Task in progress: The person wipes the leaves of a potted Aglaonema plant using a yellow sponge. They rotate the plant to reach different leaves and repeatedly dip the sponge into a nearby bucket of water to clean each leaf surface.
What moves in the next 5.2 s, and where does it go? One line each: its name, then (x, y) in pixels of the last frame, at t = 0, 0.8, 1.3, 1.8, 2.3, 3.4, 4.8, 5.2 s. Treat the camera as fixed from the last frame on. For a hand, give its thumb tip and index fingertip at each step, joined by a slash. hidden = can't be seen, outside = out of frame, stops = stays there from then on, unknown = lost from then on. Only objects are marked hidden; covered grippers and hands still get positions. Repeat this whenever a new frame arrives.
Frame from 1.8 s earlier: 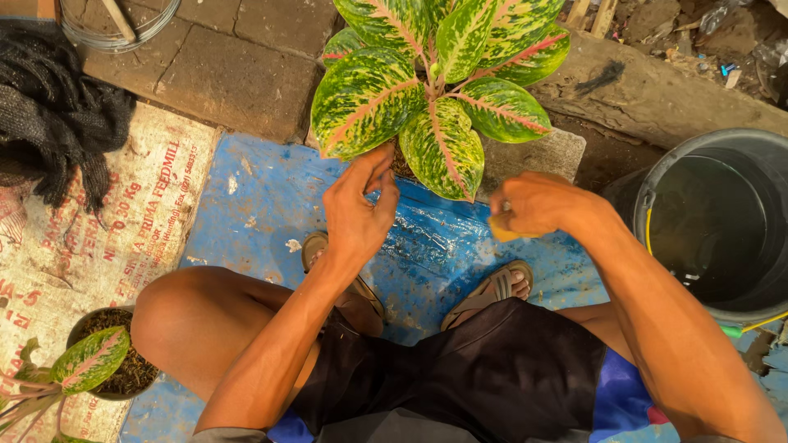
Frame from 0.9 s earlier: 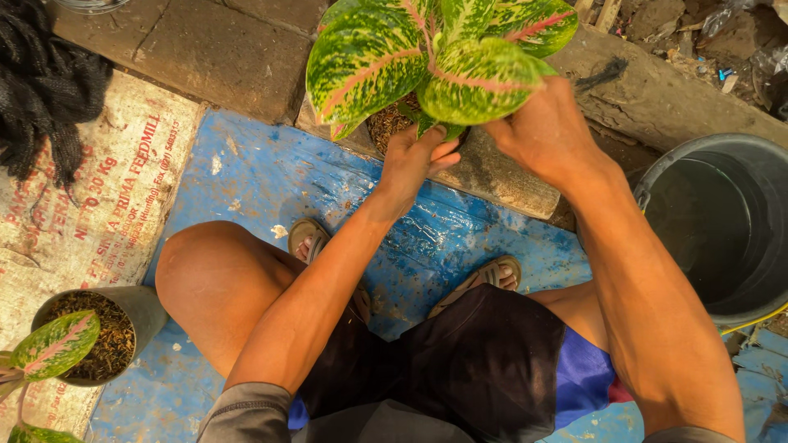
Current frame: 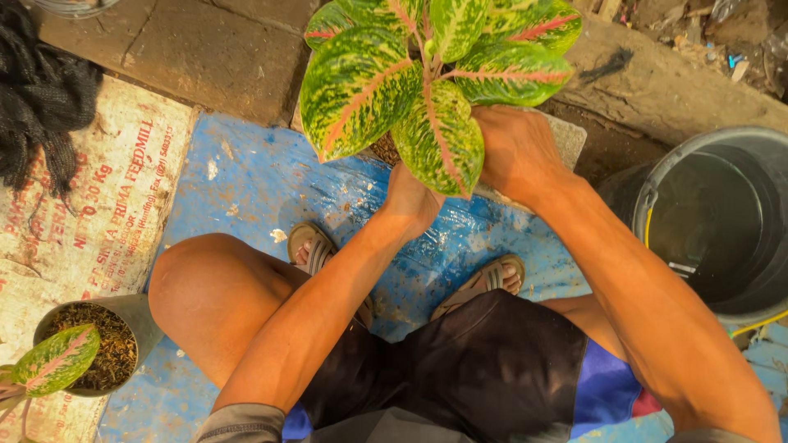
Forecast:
yellow sponge: hidden (491, 185) (495, 178) hidden hidden hidden (565, 185) (574, 122)
left hand: (436, 139)/(450, 133) (441, 146)/(431, 134) (449, 145)/(450, 119) (449, 146)/(443, 112) (423, 122)/(431, 102) (436, 115)/(435, 86) (453, 81)/(440, 71) (430, 92)/(433, 80)
right hand: (469, 148)/(471, 130) (495, 188)/(503, 177) (493, 176)/(500, 164) (459, 106)/(465, 90) (455, 151)/(446, 138) (461, 132)/(457, 109) (585, 184)/(567, 159) (596, 116)/(594, 89)

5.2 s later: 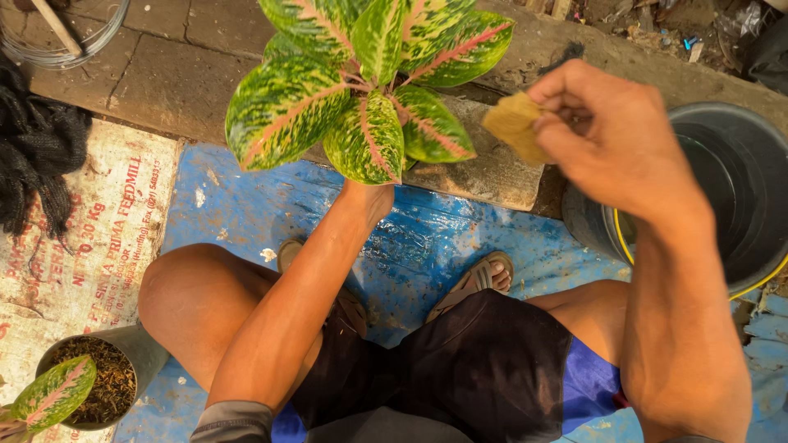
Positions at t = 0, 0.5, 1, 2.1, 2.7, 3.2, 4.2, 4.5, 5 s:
yellow sponge: (517, 126) (386, 98) hidden (375, 128) (380, 196) (446, 114) (401, 91) (376, 155) (374, 175)
left hand: (388, 110)/(391, 98) (373, 133)/(373, 115) (377, 141)/(380, 129) (337, 109)/(389, 92) (368, 131)/(393, 118) (412, 144)/(406, 124) (379, 125)/(387, 99) (355, 130)/(376, 115) (362, 120)/(384, 93)
right hand: (536, 118)/(531, 93) (424, 118)/(396, 95) (411, 132)/(388, 108) (410, 144)/(383, 134) (405, 199)/(396, 196) (456, 109)/(447, 97) (415, 113)/(397, 88) (406, 154)/(389, 144) (393, 187)/(379, 172)

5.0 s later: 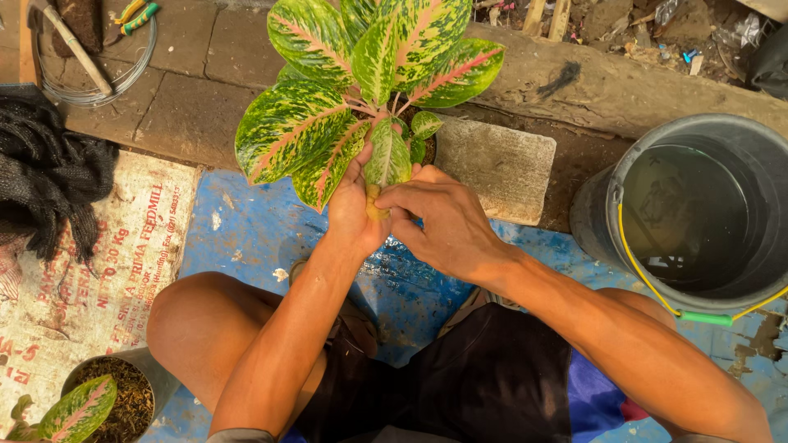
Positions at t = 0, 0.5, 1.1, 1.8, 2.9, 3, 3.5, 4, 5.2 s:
yellow sponge: (377, 206) (537, 157) (421, 239) hidden hidden hidden hidden hidden hidden
large potted Aglaonema plant: (384, 113) (381, 118) (379, 128) (383, 123) stops
left hand: (367, 152)/(388, 126) (395, 148)/(391, 116) (357, 146)/(369, 129) (394, 169)/(380, 138) (394, 169)/(390, 143) (395, 172)/(391, 147) (398, 181)/(394, 150) (398, 178)/(389, 145) (397, 175)/(385, 148)
right hand: (395, 217)/(382, 203) (547, 161)/(543, 149) (417, 244)/(412, 230) (430, 184)/(442, 178) (406, 165)/(404, 135) (416, 158)/(412, 132) (412, 154)/(407, 135) (420, 150)/(411, 133) (408, 165)/(389, 139)

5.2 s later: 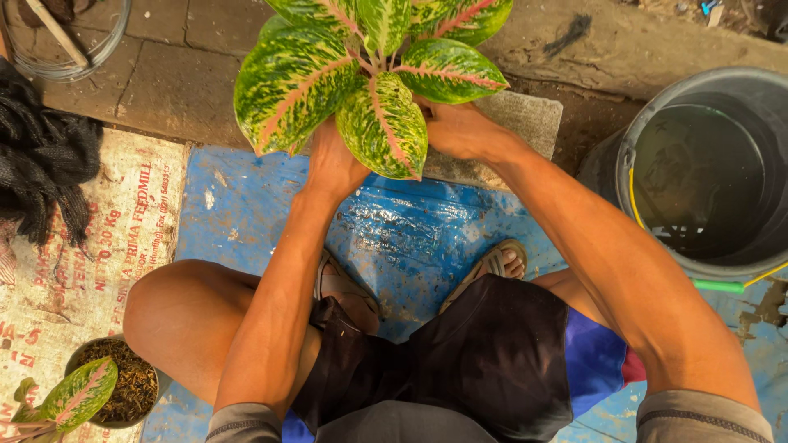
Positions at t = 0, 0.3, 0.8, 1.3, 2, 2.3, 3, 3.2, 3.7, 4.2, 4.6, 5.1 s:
yellow sponge: hidden hidden hidden hidden hidden hidden (463, 186) (507, 180) (461, 153) (457, 195) (446, 172) (455, 193)
large potted Aglaonema plant: (378, 74) (373, 72) (373, 74) (370, 64) (374, 79) (374, 75) (365, 90) (375, 86) (384, 97) (387, 107) (386, 101) (392, 101)
left hand: (390, 136)/(376, 107) (385, 138)/(377, 110) (370, 145)/(359, 99) (372, 153)/(371, 132) (374, 157)/(376, 133) (375, 156)/(355, 109) (363, 157)/(350, 115) (363, 179)/(357, 155) (366, 189)/(360, 166) (321, 148)/(321, 133) (332, 170)/(338, 160) (314, 140)/(313, 124)
right hand: (401, 124)/(380, 96) (399, 123)/(386, 98) (393, 118)/(387, 94) (389, 130)/(385, 86) (402, 145)/(391, 125) (404, 143)/(392, 114) (473, 173)/(463, 173) (505, 168)/(500, 162) (440, 134)/(428, 117) (446, 184)/(436, 155) (438, 158)/(433, 136) (431, 181)/(433, 164)

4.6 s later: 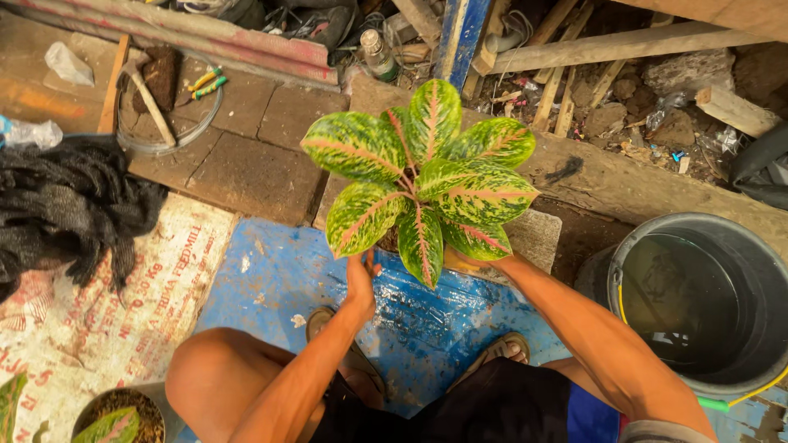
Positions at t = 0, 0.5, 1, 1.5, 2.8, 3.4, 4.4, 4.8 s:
yellow sponge: (458, 261) (467, 280) (482, 309) (424, 240) (399, 233) (397, 261) (384, 269) (403, 231)
large potted Aglaonema plant: (414, 194) (419, 195) (410, 191) (402, 191) (399, 194) stops
left hand: (358, 245)/(363, 237) (351, 218)/(349, 205) (393, 248)/(414, 234) (416, 254)/(416, 229) (357, 230)/(396, 216) (338, 219)/(397, 209) (344, 218)/(400, 217) (353, 230)/(396, 211)
right hand: (452, 247)/(449, 228) (445, 267)/(446, 252) (474, 298)/(474, 291) (444, 239)/(436, 214) (439, 247)/(402, 242) (446, 285)/(406, 267) (423, 277)/(389, 266) (438, 239)/(413, 231)

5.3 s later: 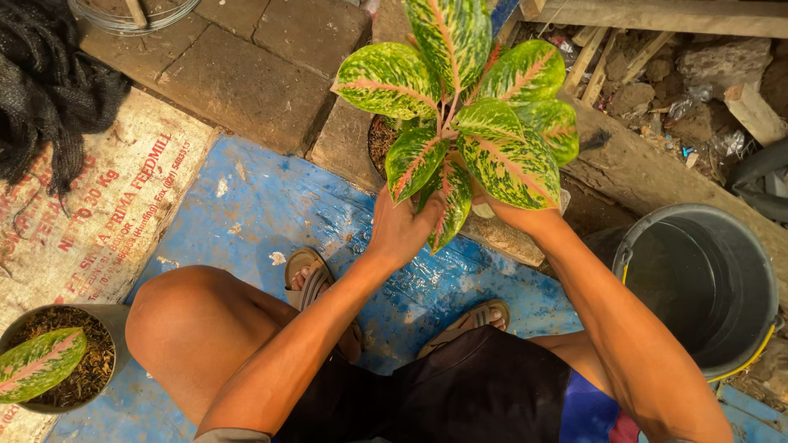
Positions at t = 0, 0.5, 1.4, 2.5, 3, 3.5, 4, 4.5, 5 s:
yellow sponge: hidden hidden (412, 174) (408, 187) (423, 181) (438, 176) hidden hidden hidden
large potted Aglaonema plant: (443, 133) (452, 125) (448, 121) (450, 122) (449, 118) (452, 120) (453, 121) (449, 123) (446, 127)
left hand: (435, 199)/(433, 177) (460, 196)/(447, 174) (398, 152)/(425, 145) (401, 163)/(434, 154) (392, 158)/(422, 143) (395, 154)/(429, 145) (394, 156)/(424, 143) stops
right hand: (476, 184)/(474, 147) (466, 173)/(470, 134) (439, 186)/(429, 165) (445, 211)/(423, 196) (465, 185)/(467, 134) (457, 192)/(455, 158) (459, 187)/(453, 140) (455, 191)/(449, 152) (449, 167)/(451, 137)

